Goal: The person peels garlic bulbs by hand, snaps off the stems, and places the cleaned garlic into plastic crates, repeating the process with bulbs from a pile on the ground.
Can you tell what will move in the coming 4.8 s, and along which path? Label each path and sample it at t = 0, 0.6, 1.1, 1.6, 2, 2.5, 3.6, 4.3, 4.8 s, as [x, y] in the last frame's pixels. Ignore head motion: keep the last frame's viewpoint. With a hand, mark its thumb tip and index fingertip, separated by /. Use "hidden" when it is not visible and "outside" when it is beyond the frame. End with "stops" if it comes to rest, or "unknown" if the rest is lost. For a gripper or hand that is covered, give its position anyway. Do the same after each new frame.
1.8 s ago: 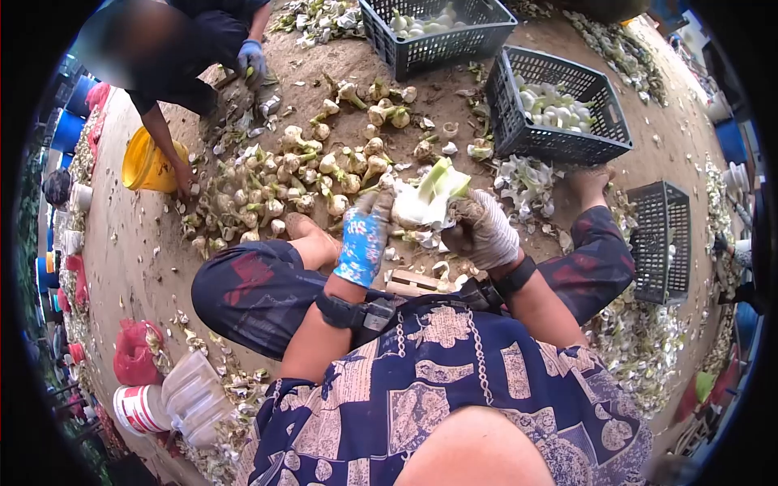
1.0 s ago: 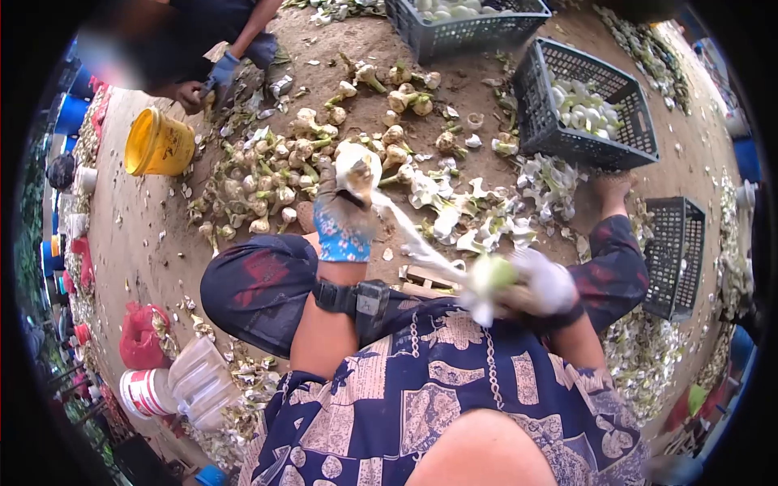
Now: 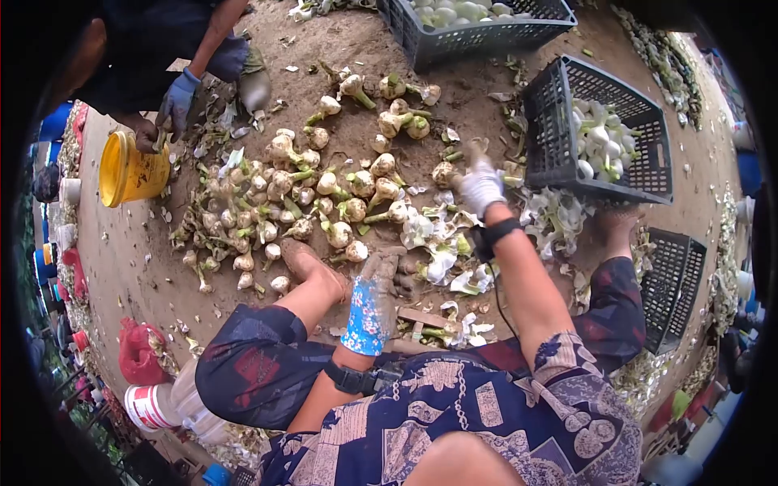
garlic bulb with green stem: [445, 174] [418, 293] [452, 403] [432, 374] [430, 372] [441, 418] [413, 343] [405, 313] [405, 292]
left hand: [390, 258]/[402, 252] [432, 295]/[419, 252] [457, 379]/[456, 368] [395, 315]/[428, 297] [433, 377]/[420, 297] [402, 412]/[462, 331] [383, 289]/[403, 264] [389, 280]/[401, 263] [386, 263]/[389, 249]
right hand: [458, 174]/[471, 145] [442, 312]/[452, 255] [465, 364]/[461, 347] [473, 371]/[460, 363] [434, 381]/[427, 369] [506, 319]/[520, 278] [438, 346]/[433, 328] [439, 310]/[423, 294] [432, 301]/[425, 283]

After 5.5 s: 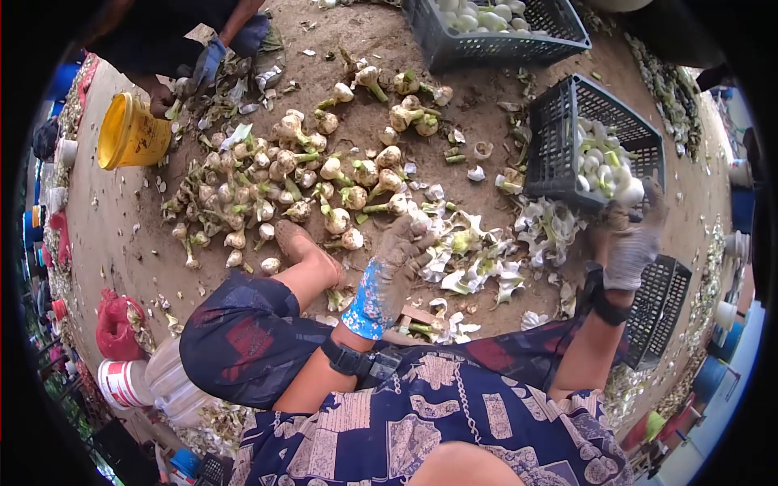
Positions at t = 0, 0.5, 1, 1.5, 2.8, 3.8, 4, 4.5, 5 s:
garlic bulb with green stem: [427, 124] [416, 140] [439, 275] [441, 324] [456, 298] [393, 286] [411, 282] [382, 283] [407, 298]
left hand: [399, 243]/[411, 217] [390, 238]/[383, 220] [457, 306]/[445, 253] [440, 349]/[447, 326] [423, 306]/[437, 273] [373, 270]/[398, 260] [412, 280]/[416, 262] [344, 257]/[386, 247] [406, 257]/[418, 266]
right hand: [620, 196]/[644, 182] [424, 133]/[422, 125] [454, 283]/[456, 278] [458, 329]/[455, 331] [474, 332]/[446, 302] [502, 313]/[503, 299] [425, 316]/[431, 296] [428, 310]/[434, 304] [434, 318]/[416, 303]

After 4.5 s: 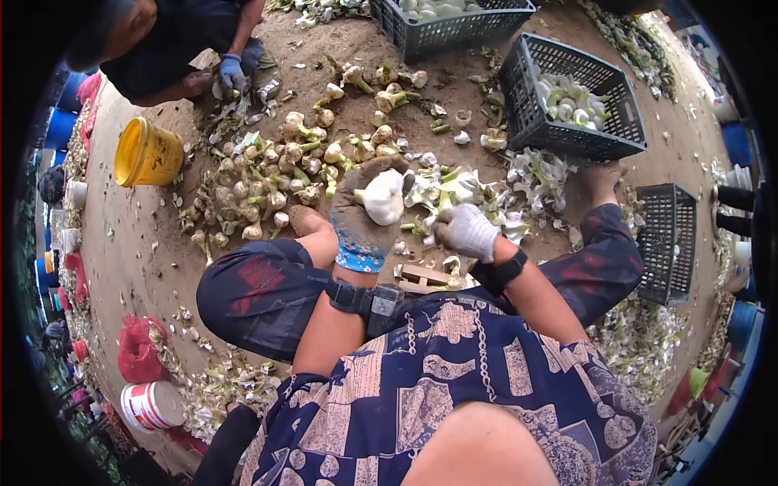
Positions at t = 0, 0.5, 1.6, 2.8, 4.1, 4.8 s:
garlic bulb with green stem: [383, 198] [409, 216] [479, 156] hidden hidden hidden
garlic bulb with green stem: [385, 103] [385, 103] [385, 103] [424, 192] [434, 182] [428, 228]
left hand: [346, 172]/[380, 160] [402, 183]/[414, 186] [399, 166]/[434, 155] [418, 180]/[417, 171] [410, 202]/[409, 163] [453, 225]/[451, 190]
right hand: [433, 234]/[439, 233] [435, 219]/[413, 199] [488, 170]/[483, 130] [433, 201]/[435, 153] [467, 211]/[450, 218] [456, 235]/[456, 228]

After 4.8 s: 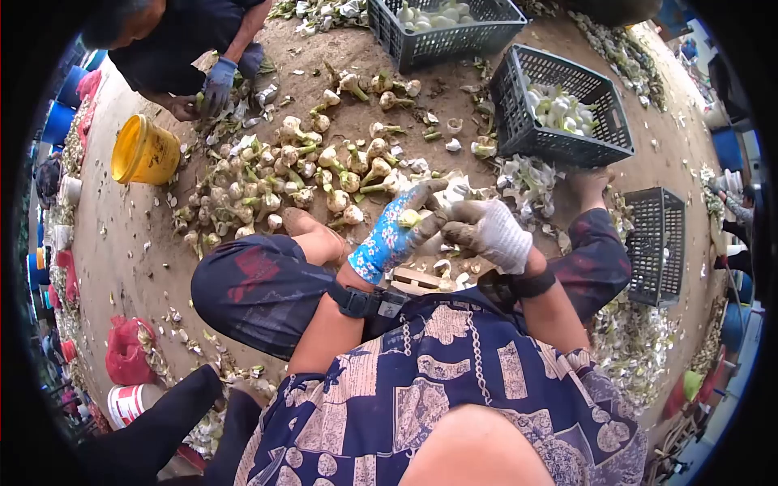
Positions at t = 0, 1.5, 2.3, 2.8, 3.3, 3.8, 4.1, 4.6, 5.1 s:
garlic bulb with green stem: [421, 226] [395, 206] [409, 180] [448, 64] hidden hidden hidden hidden hidden
garlic bulb with long green stem: [389, 100] [389, 100] [389, 100] [389, 100] [381, 112] [412, 168] [453, 198] [443, 204] [427, 190]
left hand: [446, 215]/[444, 185] [378, 180]/[394, 174] [388, 168]/[406, 168] [389, 171]/[400, 173] [361, 183]/[364, 185] [412, 170]/[409, 158] [467, 219]/[438, 171] [461, 225]/[431, 174] [394, 179]/[415, 183]
right hand: [448, 228]/[448, 222] [487, 192]/[466, 165] [433, 215]/[421, 167] [467, 80]/[459, 71] [380, 114]/[386, 104] [475, 153]/[473, 133] [469, 190]/[463, 188] [466, 198]/[456, 193] [455, 196]/[446, 197]

